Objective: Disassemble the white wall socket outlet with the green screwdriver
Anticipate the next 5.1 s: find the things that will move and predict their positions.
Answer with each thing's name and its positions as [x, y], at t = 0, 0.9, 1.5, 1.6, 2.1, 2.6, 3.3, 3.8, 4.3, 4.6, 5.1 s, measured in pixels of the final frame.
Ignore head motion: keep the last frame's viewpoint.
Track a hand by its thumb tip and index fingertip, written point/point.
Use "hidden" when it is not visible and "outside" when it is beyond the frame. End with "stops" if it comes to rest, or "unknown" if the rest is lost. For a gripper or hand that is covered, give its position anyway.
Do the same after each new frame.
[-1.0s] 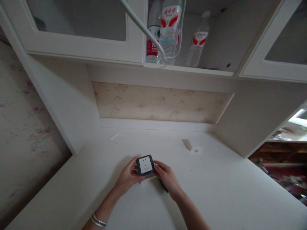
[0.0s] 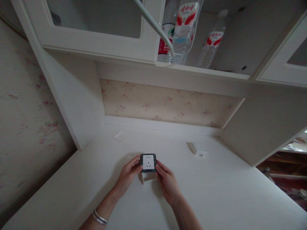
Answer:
left hand: [142, 165]/[143, 155] [142, 166]/[143, 159] [140, 163]/[144, 160] [140, 163]/[144, 160] [141, 163]/[144, 161] [141, 163]/[142, 158] [140, 164]/[141, 157] [142, 165]/[143, 159] [143, 167]/[145, 163] [144, 168]/[145, 165] [145, 170]/[144, 168]
right hand: [157, 166]/[155, 159] [155, 167]/[153, 161] [155, 167]/[152, 162] [155, 168]/[152, 162] [155, 168]/[152, 163] [155, 168]/[154, 163] [156, 167]/[153, 163] [157, 167]/[156, 160] [155, 168]/[154, 163] [154, 169]/[153, 167] [155, 169]/[153, 167]

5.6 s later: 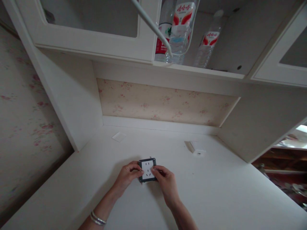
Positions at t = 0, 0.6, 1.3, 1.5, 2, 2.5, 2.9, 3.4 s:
right hand: [153, 169]/[152, 168] [154, 169]/[152, 168] [152, 171]/[151, 170] [153, 171]/[152, 171] [150, 174]/[150, 174] [152, 174]/[152, 174] [151, 174]/[151, 175] [153, 172]/[151, 173]

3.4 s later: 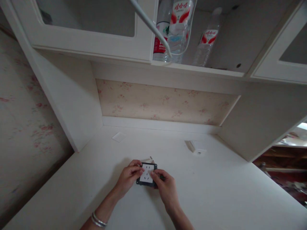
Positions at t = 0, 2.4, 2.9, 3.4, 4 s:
dark-framed white socket module: [147, 174] hidden hidden hidden [142, 168]
white cover frame: [118, 137] [104, 128] stops
left hand: [144, 171]/[145, 173] [109, 134]/[110, 135] [105, 134]/[106, 134] [131, 158]/[134, 156] [137, 169]/[139, 169]

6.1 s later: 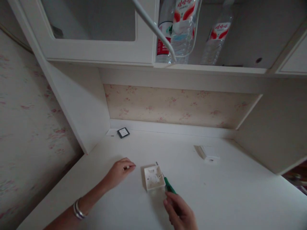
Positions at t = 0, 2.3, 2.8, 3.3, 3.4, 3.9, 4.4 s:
open white mounting box: [154, 178] [125, 135] [131, 133] stops
left hand: [133, 167]/[135, 169] [122, 143]/[128, 138] [129, 140]/[134, 135] [138, 147]/[139, 140] [142, 153]/[142, 147] [147, 172]/[149, 172] [148, 174]/[150, 175]

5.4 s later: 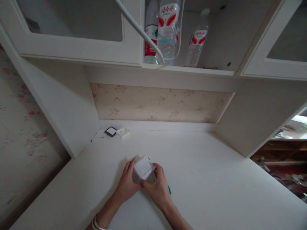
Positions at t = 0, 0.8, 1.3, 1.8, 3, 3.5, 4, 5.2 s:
green screwdriver: [169, 190] [159, 177] [158, 177] [159, 179] [159, 176] [164, 170] [179, 173] [181, 173]
wall switch unit with white box: [144, 170] [144, 173] [145, 173] [145, 175] [145, 174] [145, 174] [145, 174] [156, 179]
white cover frame: [143, 167] [144, 172] [145, 172] [145, 173] [119, 143] [125, 143] stops
left hand: [141, 181]/[135, 158] [141, 185]/[138, 160] [142, 185]/[138, 161] [142, 185]/[138, 161] [116, 142]/[117, 142] [121, 145]/[120, 143] [146, 186]/[142, 164] [160, 188]/[160, 170]
right hand: [145, 180]/[152, 164] [158, 183]/[158, 171] [156, 185]/[155, 175] [155, 184]/[154, 175] [160, 184]/[158, 173] [167, 174]/[168, 170] [190, 169]/[188, 168] [194, 162]/[188, 168]

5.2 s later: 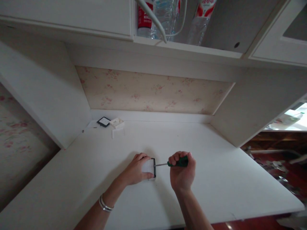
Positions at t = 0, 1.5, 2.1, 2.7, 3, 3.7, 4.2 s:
green screwdriver: [174, 163] [179, 170] [177, 168] [171, 170] [171, 170] [170, 171] [167, 165]
white switch rocker: hidden hidden [152, 168] [132, 143] [132, 136] [127, 126] [127, 126]
left hand: [153, 177]/[153, 160] [153, 178]/[154, 161] [153, 176]/[153, 157] [135, 147]/[133, 138] [134, 139]/[132, 133] [129, 129]/[127, 124] [139, 156]/[140, 147]
right hand: [188, 153]/[182, 158] [196, 167]/[191, 169] [195, 161]/[189, 165] [188, 160]/[184, 163] [179, 163]/[179, 161] [177, 166]/[177, 166] [173, 162]/[174, 161]

